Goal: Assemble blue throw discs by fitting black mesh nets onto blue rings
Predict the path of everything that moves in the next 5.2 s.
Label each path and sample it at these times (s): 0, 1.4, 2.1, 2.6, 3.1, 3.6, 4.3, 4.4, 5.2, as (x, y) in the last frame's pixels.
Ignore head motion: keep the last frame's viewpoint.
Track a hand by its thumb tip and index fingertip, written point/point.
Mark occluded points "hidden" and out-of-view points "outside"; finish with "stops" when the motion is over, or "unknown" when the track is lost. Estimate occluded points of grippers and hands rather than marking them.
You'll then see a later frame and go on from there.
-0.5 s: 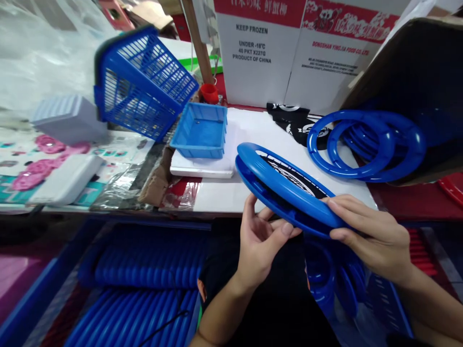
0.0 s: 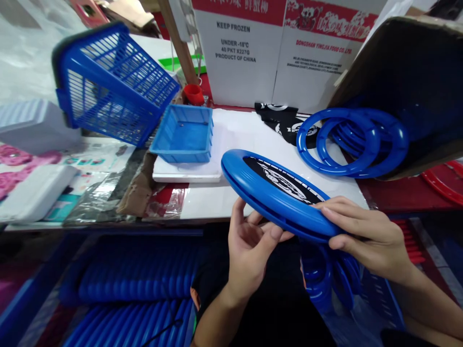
blue ring with black mesh net: (284, 199) (295, 210) (281, 224) (295, 244) (257, 243) (281, 255) (278, 263) (278, 264) (270, 254)
blue ribbed cover ring: (284, 191) (295, 208) (281, 223) (295, 246) (253, 244) (282, 247) (278, 255) (278, 258) (271, 246)
left hand: (280, 223)/(254, 191) (272, 175)/(291, 175) (268, 183)/(262, 173) (271, 253)/(287, 231) unknown
right hand: (326, 241)/(321, 209) (379, 198)/(348, 183) (350, 198)/(330, 181) (320, 256)/(312, 222) (330, 266)/(329, 227) (330, 270)/(331, 242) (315, 298)/(297, 258) (313, 293)/(298, 258) (323, 264)/(316, 240)

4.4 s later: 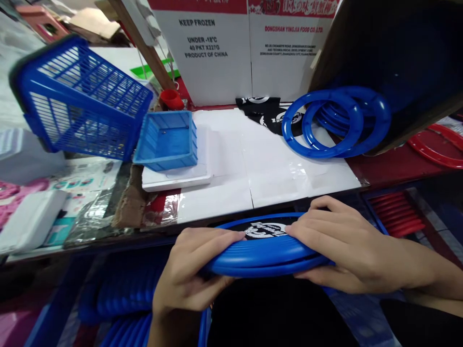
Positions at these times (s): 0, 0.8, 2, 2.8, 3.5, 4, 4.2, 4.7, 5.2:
blue ring with black mesh net: (266, 247) (262, 239) (264, 240) (278, 239) (288, 242) (281, 239) (272, 236) (261, 236) (264, 235)
blue ribbed cover ring: (266, 241) (262, 232) (264, 235) (278, 234) (288, 237) (281, 235) (272, 233) (261, 234) (264, 232)
right hand: (298, 266)/(284, 238) (312, 241)/(303, 219) (317, 246)/(307, 215) (311, 256)/(300, 226) (315, 255)/(304, 225) (310, 253)/(302, 232) (303, 264)/(295, 225) (299, 242)/(291, 221) (286, 253)/(280, 231)

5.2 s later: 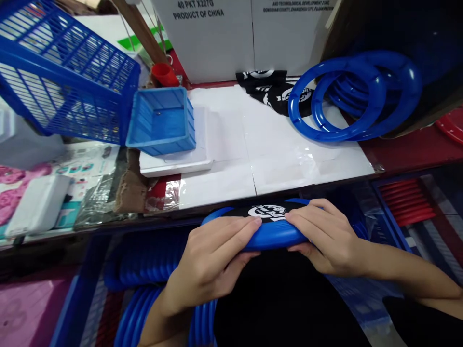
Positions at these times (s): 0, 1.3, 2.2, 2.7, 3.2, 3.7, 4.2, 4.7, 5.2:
blue ring with black mesh net: (266, 225) (265, 232) (272, 225) (277, 226) (271, 225) (260, 228) (259, 229) (244, 232) (261, 230)
blue ribbed cover ring: (266, 222) (265, 230) (272, 223) (277, 224) (270, 223) (260, 226) (259, 227) (244, 230) (261, 228)
left hand: (254, 247)/(263, 225) (241, 255)/(245, 226) (215, 264)/(226, 225) (266, 247)/(267, 222) (261, 250)/(264, 227) (261, 256)/(265, 234) (258, 254)/(262, 235) (190, 260)/(191, 230) (244, 263)/(244, 216)
right hand: (291, 244)/(284, 221) (296, 245)/(284, 220) (314, 232)/(304, 208) (302, 237)/(293, 215) (298, 237)/(292, 216) (270, 255)/(266, 228) (269, 247)/(264, 230) (294, 239)/(283, 212) (293, 248)/(283, 215)

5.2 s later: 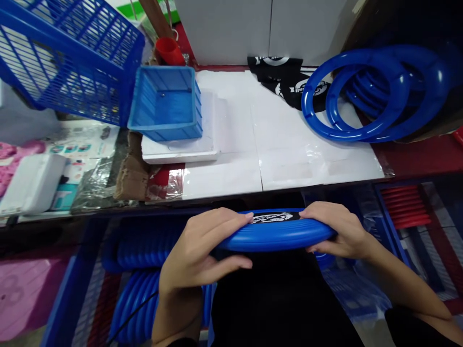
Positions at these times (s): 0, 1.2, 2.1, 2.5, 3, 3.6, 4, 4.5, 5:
blue ring with black mesh net: (272, 229) (274, 225) (273, 229) (272, 230) (271, 229) (283, 228) (290, 233) (286, 224) (282, 223)
blue ribbed cover ring: (272, 227) (274, 223) (273, 227) (272, 228) (272, 227) (283, 226) (290, 231) (286, 222) (282, 222)
left hand: (255, 263)/(256, 214) (257, 259)/(264, 230) (265, 255)/(267, 229) (275, 255)/(277, 232) (264, 252)/(268, 232) (253, 220)/(264, 214) (259, 221)/(275, 218) (293, 256)/(298, 234) (287, 250)/(294, 235)
right hand: (304, 250)/(295, 215) (291, 258)/(286, 224) (298, 250)/(289, 225) (295, 264)/(285, 228) (283, 261)/(280, 233) (314, 220)/(298, 221) (319, 222)/(307, 224) (313, 257)/(296, 229) (302, 256)/(291, 232)

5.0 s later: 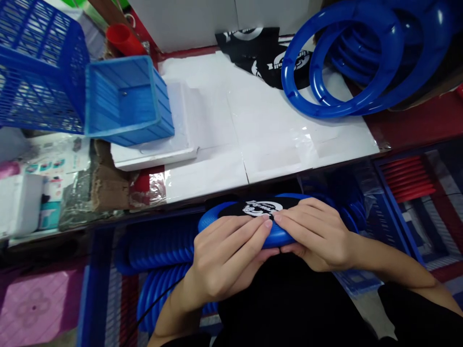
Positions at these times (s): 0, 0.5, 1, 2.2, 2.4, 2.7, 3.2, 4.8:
blue ring with black mesh net: (262, 218) (260, 217) (258, 224) (261, 213) (263, 214) (261, 214) (252, 213) (224, 217)
blue ribbed cover ring: (262, 216) (260, 215) (257, 222) (260, 211) (263, 212) (261, 212) (252, 211) (224, 215)
left hand: (271, 244)/(274, 229) (246, 251)/(242, 222) (246, 248)/(244, 222) (258, 227)/(258, 206) (267, 226)/(267, 205) (262, 227)/(267, 209) (243, 224)/(246, 207) unknown
right hand: (284, 249)/(271, 226) (299, 234)/(283, 209) (304, 234)/(286, 210) (277, 223)/(266, 203) (274, 225)/(262, 206) (271, 233)/(262, 210) (260, 227)/(250, 200) unknown

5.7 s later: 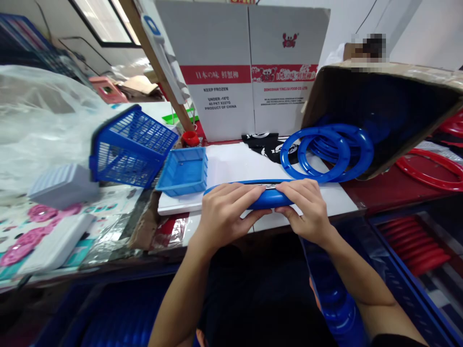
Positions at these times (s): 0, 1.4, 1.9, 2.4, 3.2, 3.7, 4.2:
blue ring with black mesh net: (260, 195) (260, 171) (266, 181) (270, 179) (280, 193) (200, 260) outside
blue ribbed cover ring: (260, 193) (260, 169) (266, 181) (270, 179) (280, 194) (200, 261) outside
left hand: (271, 208)/(267, 193) (213, 180)/(203, 162) (224, 181)/(220, 167) (231, 189)/(223, 174) (257, 207)/(247, 181) (261, 288)/(260, 253) outside
right hand: (276, 205)/(274, 190) (286, 168)/(291, 156) (296, 168)/(294, 162) unknown

